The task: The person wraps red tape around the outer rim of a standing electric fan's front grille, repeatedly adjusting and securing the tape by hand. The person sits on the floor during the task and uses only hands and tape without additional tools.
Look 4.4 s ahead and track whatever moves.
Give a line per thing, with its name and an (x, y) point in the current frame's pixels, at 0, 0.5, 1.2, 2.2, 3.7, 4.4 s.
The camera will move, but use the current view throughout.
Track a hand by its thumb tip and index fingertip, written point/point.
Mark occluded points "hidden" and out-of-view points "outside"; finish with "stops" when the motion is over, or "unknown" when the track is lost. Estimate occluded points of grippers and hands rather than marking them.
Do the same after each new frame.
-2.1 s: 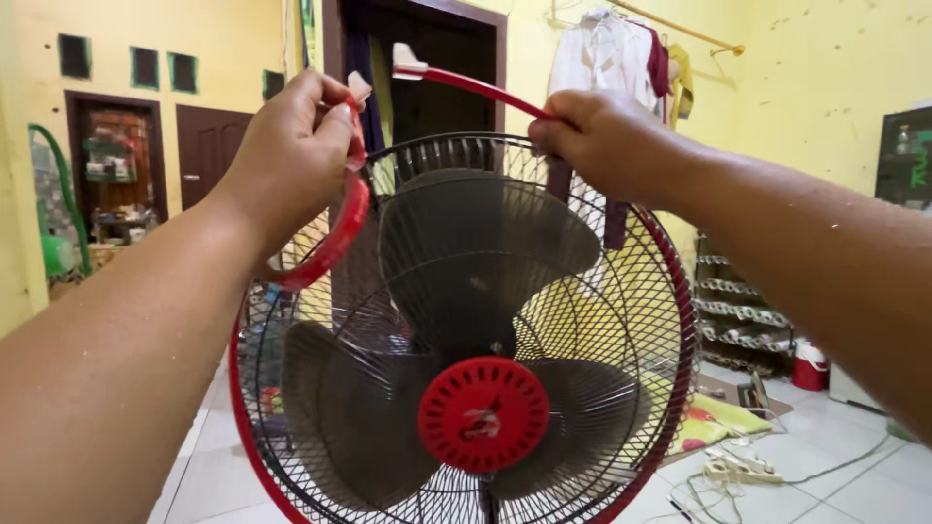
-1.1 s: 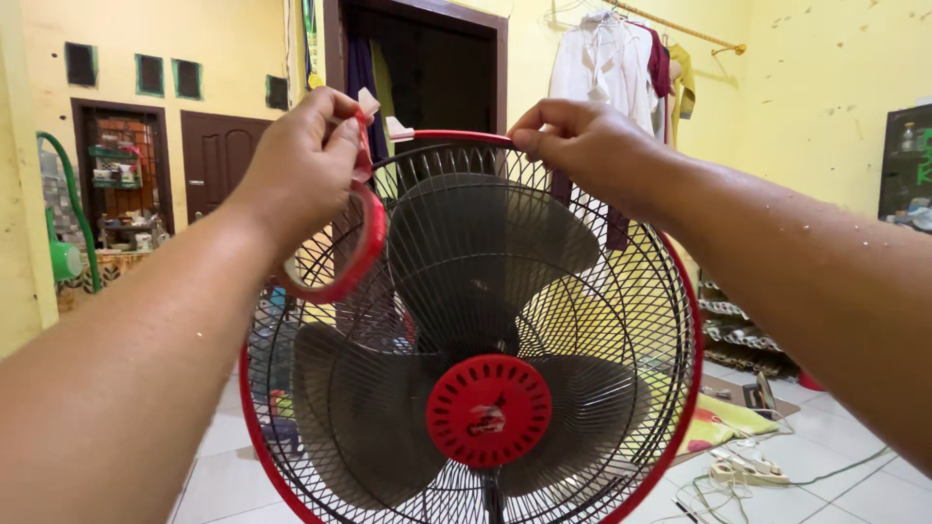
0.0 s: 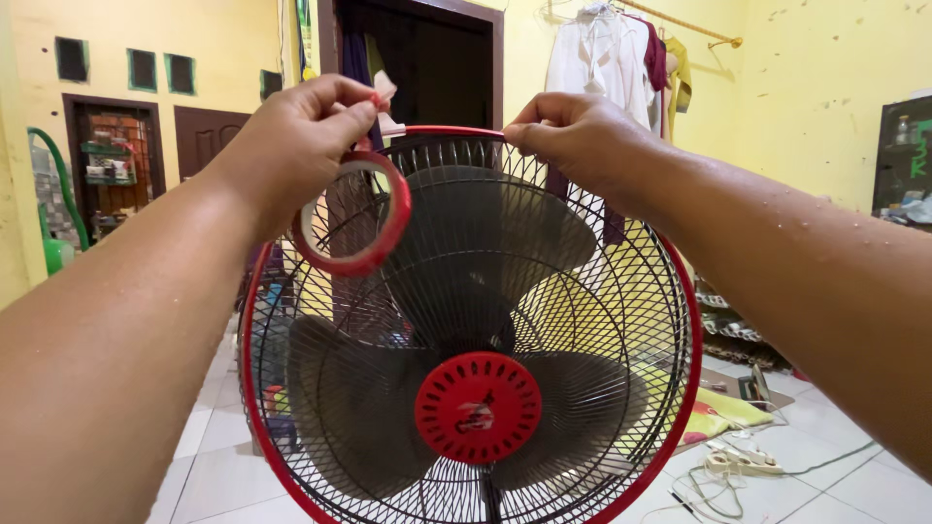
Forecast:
red tape roll: (351, 214) (343, 242) (355, 284) stops
left hand: (374, 106)/(387, 112) (367, 118)/(384, 124) (364, 143)/(374, 146) (375, 141)/(404, 125) (395, 125)/(397, 133) (392, 122)/(392, 131)
right hand: (507, 131)/(517, 153) (515, 134)/(521, 153) (513, 135)/(517, 149) (507, 128)/(463, 126) (499, 139)/(484, 137) (371, 274)/(414, 227)

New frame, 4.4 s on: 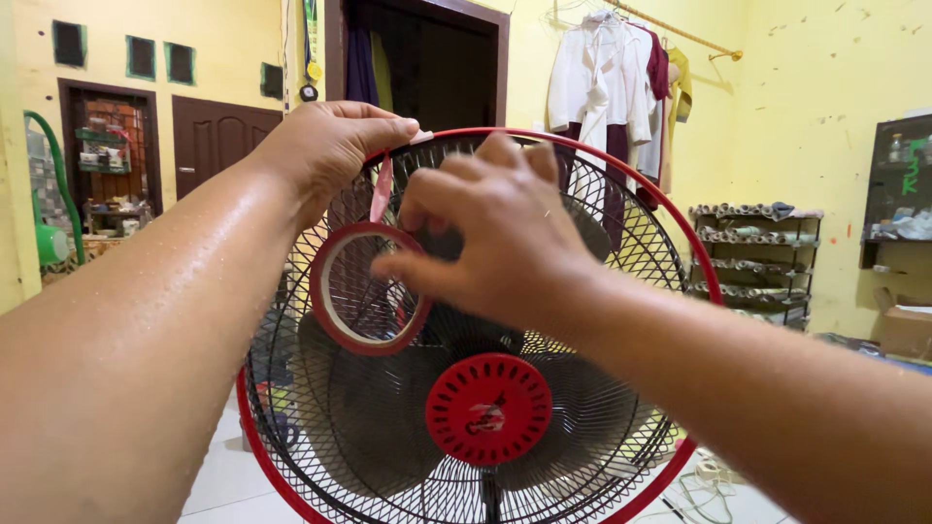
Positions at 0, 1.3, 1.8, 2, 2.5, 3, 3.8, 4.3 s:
red tape roll: (370, 288) (549, 104) (543, 112) (540, 120) (476, 129) (373, 240) (395, 227) (407, 216)
right hand: (386, 275)/(428, 230) (568, 77)/(563, 70) (559, 94)/(558, 89) (564, 111)/(574, 107) (504, 117)/(499, 114) (432, 132)/(430, 141) (423, 141)/(431, 151) (430, 128)/(439, 135)

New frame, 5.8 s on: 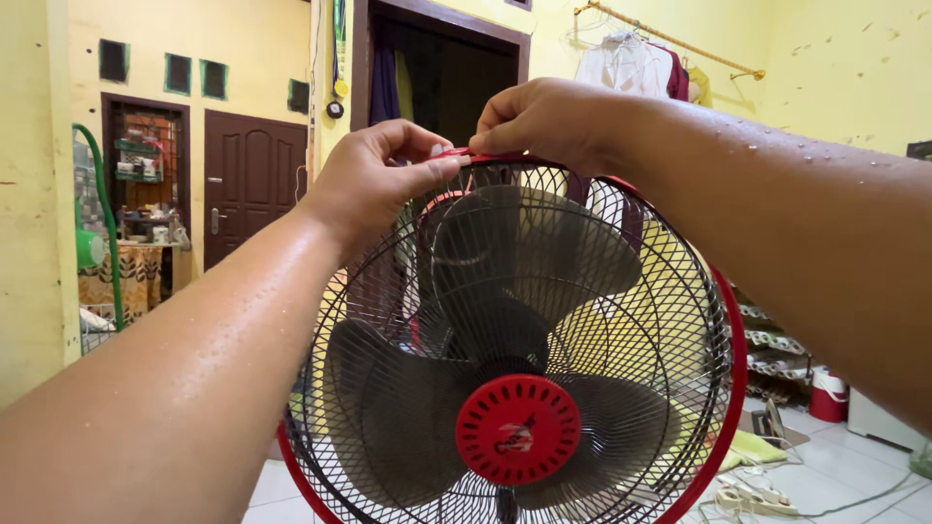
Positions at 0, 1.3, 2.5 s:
red tape roll: (456, 227) (455, 260) (427, 256)
left hand: (453, 159)/(449, 157) (438, 140)/(452, 149) (440, 139)/(455, 166)
right hand: (477, 148)/(483, 154) (463, 151)/(457, 154) (478, 142)/(452, 130)

